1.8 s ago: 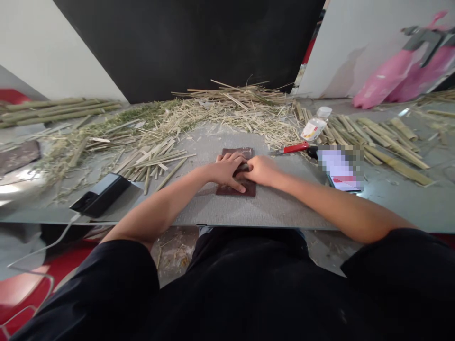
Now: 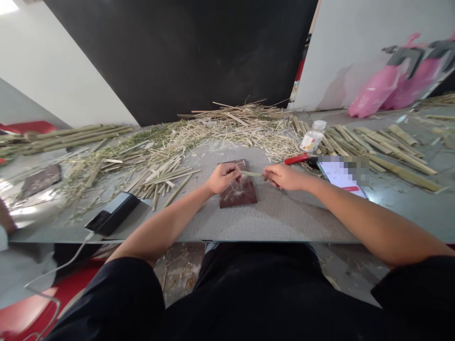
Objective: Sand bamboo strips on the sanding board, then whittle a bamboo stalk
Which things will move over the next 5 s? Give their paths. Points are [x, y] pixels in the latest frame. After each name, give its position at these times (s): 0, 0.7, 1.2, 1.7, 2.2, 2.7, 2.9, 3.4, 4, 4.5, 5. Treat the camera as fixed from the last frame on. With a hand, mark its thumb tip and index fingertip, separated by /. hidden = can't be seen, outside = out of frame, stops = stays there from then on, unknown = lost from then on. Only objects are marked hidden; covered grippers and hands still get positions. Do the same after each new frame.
thin flat bamboo strip: [252, 174] [251, 172] [250, 177] [248, 186] [246, 182] [246, 178] [246, 179] [246, 180] [246, 181] [245, 186] [246, 188]
left hand: [242, 172]/[240, 180] [241, 172]/[240, 178] [244, 186]/[246, 172] [248, 197]/[247, 174] stops
right hand: [266, 176]/[268, 182] [262, 174]/[264, 176] [256, 178]/[260, 176] [256, 184]/[254, 188] [254, 183]/[252, 187] stops

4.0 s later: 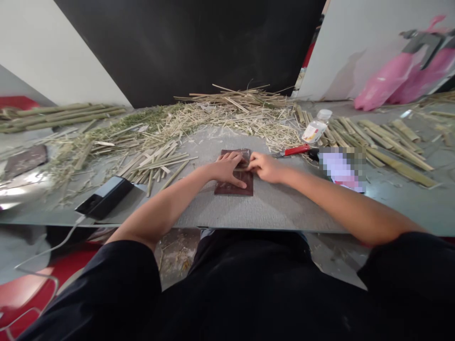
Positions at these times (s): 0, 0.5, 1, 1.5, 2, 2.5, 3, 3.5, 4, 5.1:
thin flat bamboo strip: [244, 170] [242, 176] [243, 178] [242, 180] [242, 181] [241, 177] [243, 171] [248, 168] [245, 176] [246, 174]
right hand: [250, 174]/[244, 180] [250, 175]/[244, 181] [251, 175]/[245, 180] [250, 175]/[244, 181] [249, 176]/[243, 182] [250, 173]/[244, 179] [252, 170]/[246, 175] [255, 166]/[264, 171] [250, 176]/[254, 182] [253, 174]/[258, 179]

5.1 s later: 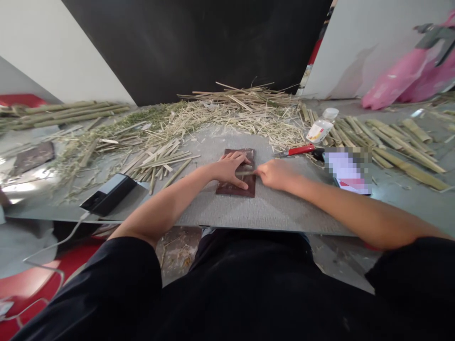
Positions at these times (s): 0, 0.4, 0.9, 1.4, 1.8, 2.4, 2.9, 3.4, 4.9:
thin flat bamboo strip: [247, 172] [246, 175] [242, 172] [243, 170] [243, 181] [243, 170] [242, 174] [242, 179] [242, 174]
brown sanding board: [237, 173] [234, 174] [227, 172] [227, 171] [229, 172] [230, 170] [232, 171] stops
left hand: [246, 190]/[250, 165] [244, 190]/[249, 166] [235, 188]/[241, 164] [235, 187]/[242, 164] [235, 188]/[242, 164] [236, 187]/[242, 163] [238, 188]/[244, 164] [240, 189]/[245, 164] [242, 189]/[248, 165]

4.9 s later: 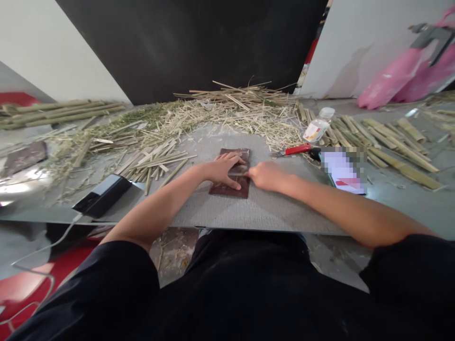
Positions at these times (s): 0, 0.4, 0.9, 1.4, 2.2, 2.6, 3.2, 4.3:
thin flat bamboo strip: [240, 174] [242, 172] [242, 179] [243, 181] [245, 179] [244, 180] [243, 175] [263, 152]
left hand: [241, 189]/[246, 165] [241, 189]/[247, 164] [242, 190]/[247, 165] [242, 190]/[247, 165] [241, 188]/[248, 164] [241, 188]/[248, 164] [242, 189]/[248, 164] [242, 164]/[242, 173]
right hand: [247, 174]/[252, 178] [247, 175]/[252, 179] [245, 176]/[251, 179] [246, 176]/[251, 179] [254, 179]/[254, 182] [254, 183]/[255, 186] [254, 177]/[248, 181] [272, 149]/[263, 148]

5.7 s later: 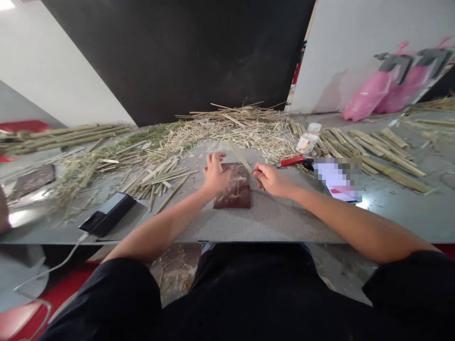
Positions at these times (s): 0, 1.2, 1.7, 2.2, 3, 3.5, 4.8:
thin flat bamboo strip: [242, 159] [241, 187] [242, 191] [244, 192] [246, 190] [247, 180] [246, 181]
left hand: [229, 168]/[226, 157] [241, 199]/[246, 175] stops
right hand: [252, 174]/[257, 179] [253, 187]/[245, 192] [256, 190]/[244, 192] [261, 184]/[250, 189] [265, 185]/[255, 188] [271, 186]/[253, 188] [259, 186]/[255, 186]

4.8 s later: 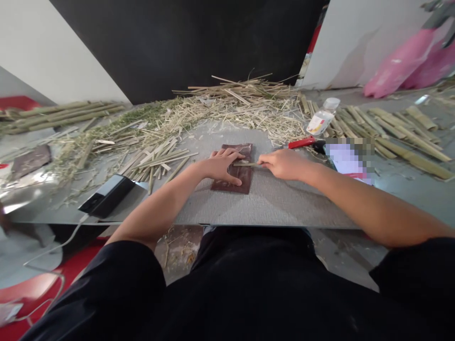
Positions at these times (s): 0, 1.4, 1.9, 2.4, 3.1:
thin flat bamboo strip: [249, 165] [244, 175] [242, 172] [241, 169] [245, 163]
right hand: [262, 170]/[258, 171] [255, 172]/[251, 176] [253, 171]/[249, 175] [251, 173]/[248, 177] [255, 165]/[253, 167]

